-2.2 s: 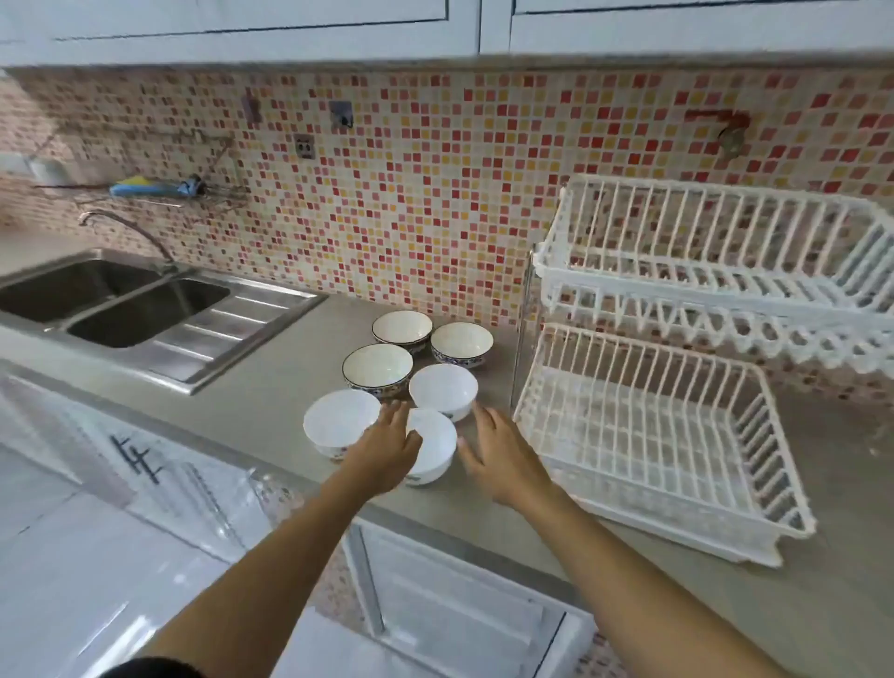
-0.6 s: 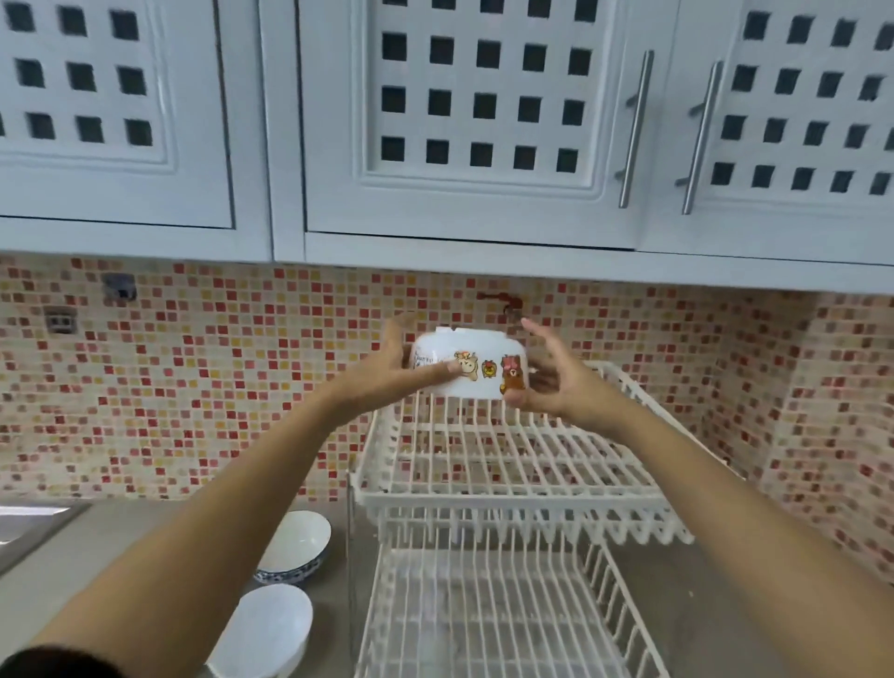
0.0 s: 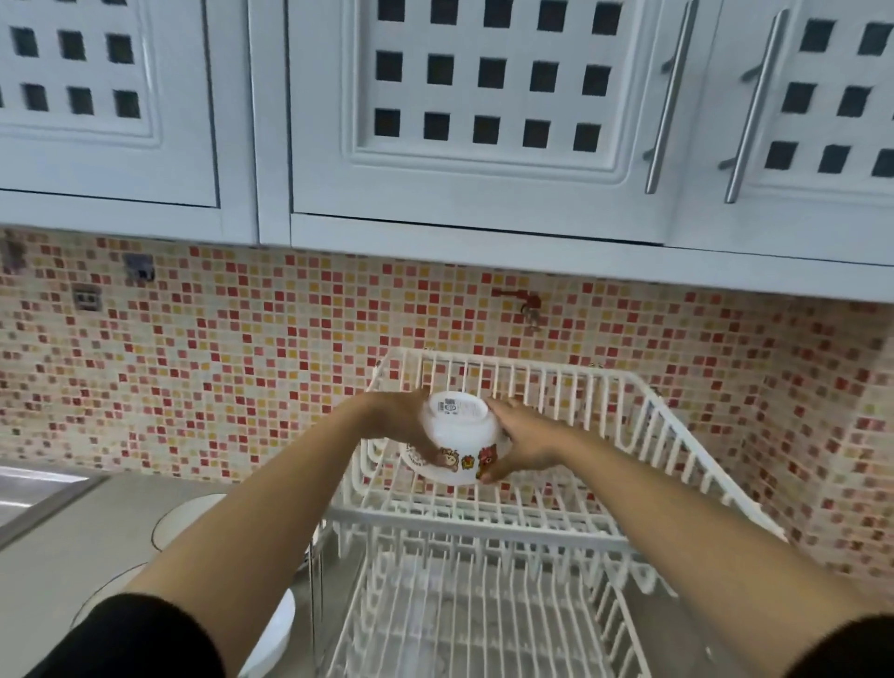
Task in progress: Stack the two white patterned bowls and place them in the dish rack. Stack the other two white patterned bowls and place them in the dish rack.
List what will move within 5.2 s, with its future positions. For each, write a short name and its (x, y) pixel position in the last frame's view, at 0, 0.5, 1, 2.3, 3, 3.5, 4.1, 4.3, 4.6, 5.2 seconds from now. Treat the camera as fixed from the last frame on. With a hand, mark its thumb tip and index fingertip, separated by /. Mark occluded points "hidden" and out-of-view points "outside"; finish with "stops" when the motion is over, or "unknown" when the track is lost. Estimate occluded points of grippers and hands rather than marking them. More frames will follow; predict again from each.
white bowl with cartoon bears: (454, 439) (411, 464) (411, 464) (411, 464) (411, 464) (411, 464) hidden hidden hidden hidden
white bowl with green cartoon print: outside outside outside (114, 626) (384, 375) (463, 404) (456, 429) stops
white bowl with cartoon bears: (272, 633) (272, 633) (272, 633) (272, 633) (272, 633) (272, 633) (272, 633) (272, 633) (272, 633) (221, 634)
left hand: (437, 472)/(440, 413) (356, 387)/(352, 343) (22, 588)/(34, 538) outside/(17, 569) (282, 347)/(326, 351) (438, 353)/(425, 368) (427, 378)/(423, 364) (368, 361)/(374, 352) (202, 411)/(217, 400) (159, 640)/(160, 650)
right hand: (474, 483)/(476, 395) (424, 393)/(417, 328) (69, 587)/(115, 512) (121, 632)/(167, 566) (385, 416)/(407, 346) (476, 443)/(491, 367) (467, 443)/(494, 366) (424, 417)/(457, 353) (226, 439)/(273, 373) (246, 627)/(287, 609)

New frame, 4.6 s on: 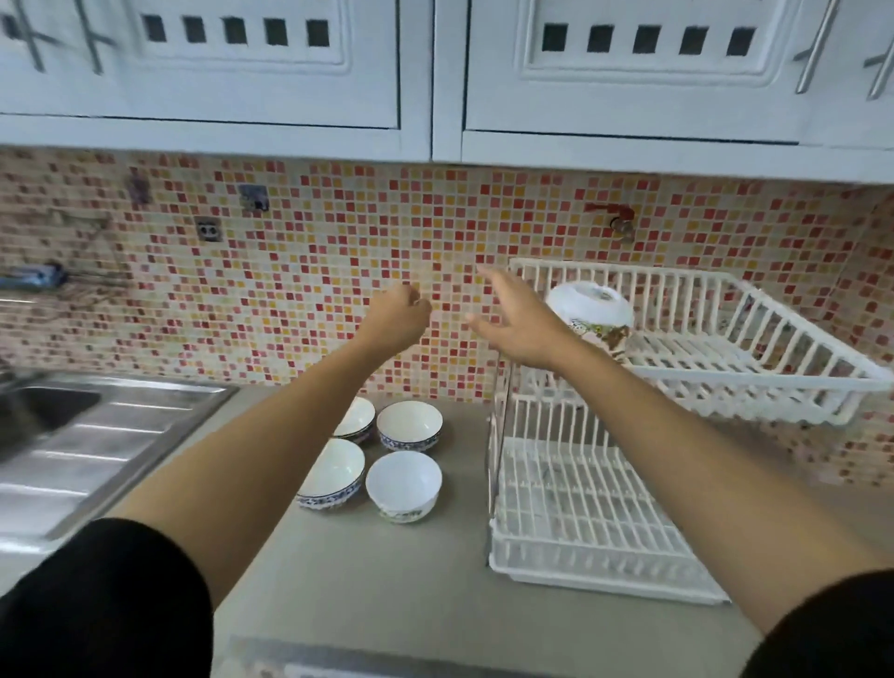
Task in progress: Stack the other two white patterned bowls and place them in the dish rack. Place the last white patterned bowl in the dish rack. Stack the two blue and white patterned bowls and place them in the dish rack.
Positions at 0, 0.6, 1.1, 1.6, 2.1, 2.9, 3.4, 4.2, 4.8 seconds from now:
white bowl with cartoon bears: (404, 485) (399, 479) (405, 486) (381, 430) (579, 251) (596, 320) stops
left hand: (427, 296)/(421, 292) (365, 480)/(361, 489) (385, 481)/(364, 487) (329, 405)/(354, 423) (527, 231)/(535, 233) (593, 257)/(567, 269) (556, 245)/(545, 242) (309, 457)/(297, 455) (296, 487)/(271, 463)
right hand: (465, 311)/(480, 264) (422, 474)/(443, 465) (413, 506)/(434, 477) (411, 421)/(419, 432) (601, 259)/(645, 205) (626, 364)/(623, 262) (638, 321)/(642, 237) (347, 455)/(364, 420) (354, 483)/(352, 481)

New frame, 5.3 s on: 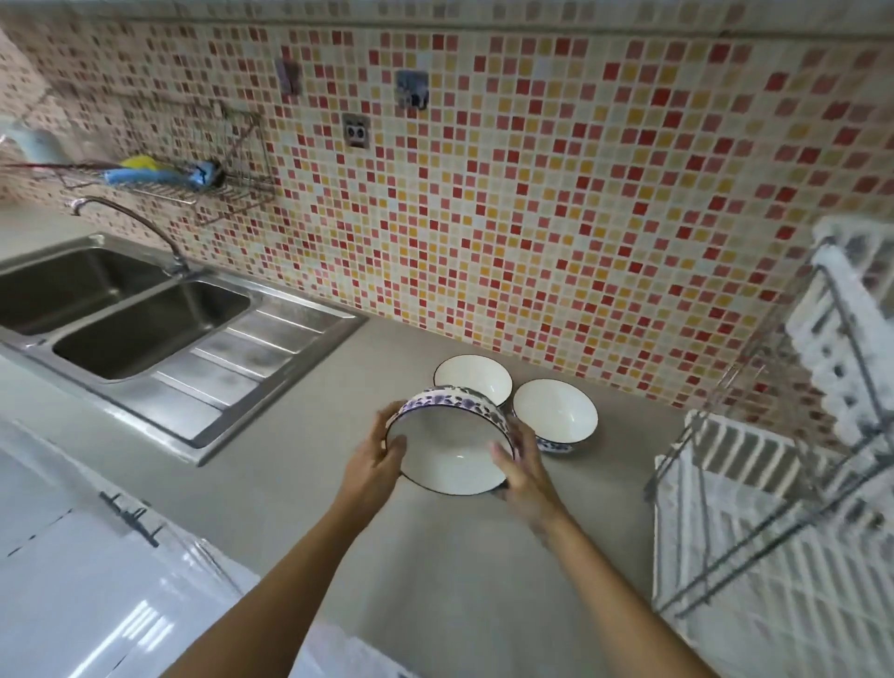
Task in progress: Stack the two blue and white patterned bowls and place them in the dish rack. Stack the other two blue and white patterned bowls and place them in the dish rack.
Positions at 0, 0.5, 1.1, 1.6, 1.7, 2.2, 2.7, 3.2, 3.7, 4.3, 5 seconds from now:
blue and white floral bowl: (450, 442) hidden hidden outside outside outside outside outside outside stops
left hand: (404, 438)/(414, 404) (735, 428)/(761, 337) unknown

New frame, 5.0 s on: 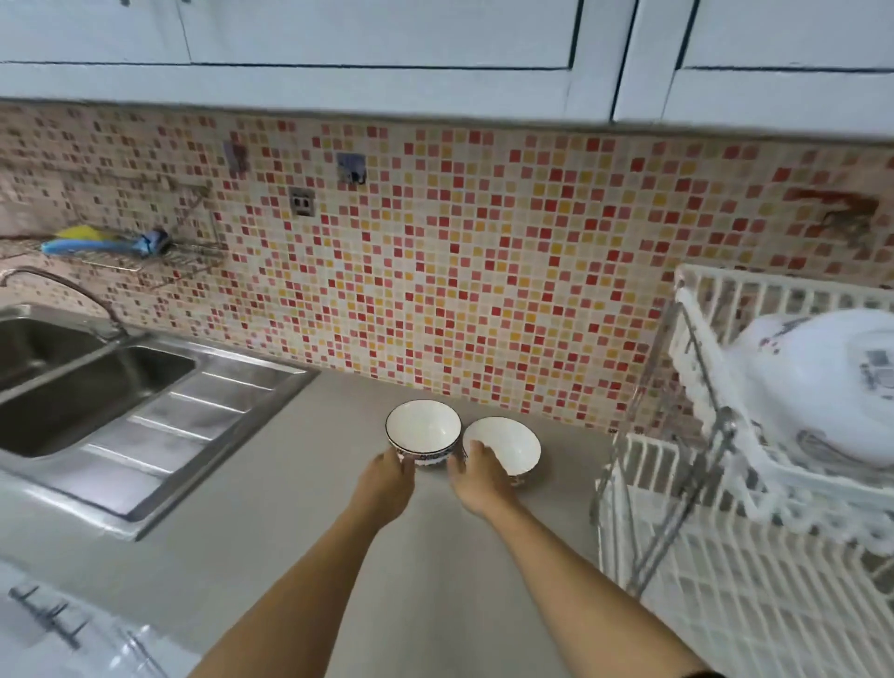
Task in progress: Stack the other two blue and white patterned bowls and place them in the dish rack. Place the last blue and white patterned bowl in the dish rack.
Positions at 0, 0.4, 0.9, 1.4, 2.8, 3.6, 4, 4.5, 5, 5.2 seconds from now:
blue and white banded bowl: (423, 431) (423, 431) (408, 440) (404, 422) outside outside outside stops
left hand: (404, 453)/(394, 461) (389, 435)/(378, 442) (384, 423)/(363, 419) (333, 350)/(339, 356) outside outside outside (536, 385)/(501, 337) (466, 458)/(446, 440) (465, 449)/(446, 445)
right hand: (449, 454)/(463, 454) (433, 437)/(444, 445) (421, 471)/(423, 462) (442, 441)/(465, 400) outside outside outside (584, 385)/(613, 323) (523, 455)/(549, 439) (520, 450)/(546, 441)

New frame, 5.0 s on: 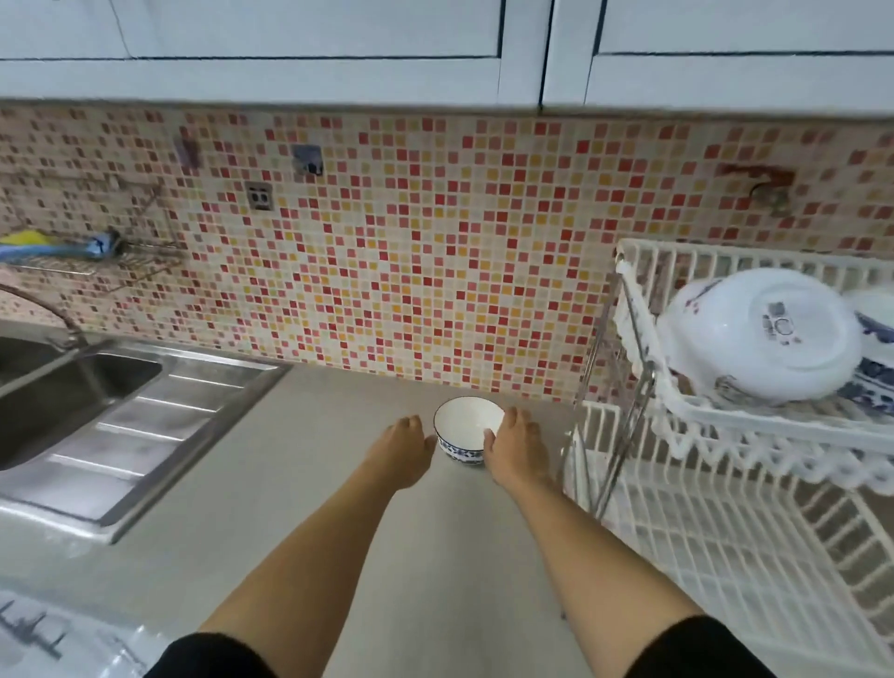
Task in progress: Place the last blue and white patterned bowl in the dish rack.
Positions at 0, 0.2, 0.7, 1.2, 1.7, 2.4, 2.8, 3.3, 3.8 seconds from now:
blue and white floral bowl: (468, 429) (468, 429) (470, 432) (452, 443) (496, 314) outside outside outside outside
left hand: (433, 433)/(414, 419) (435, 427)/(418, 426) (442, 439)/(427, 420) (403, 451)/(399, 421) (401, 315)/(397, 288) outside outside outside outside
right hand: (488, 427)/(512, 410) (488, 424)/(512, 415) (500, 445)/(511, 443) (493, 457)/(499, 447) (635, 325)/(599, 285) outside outside outside outside

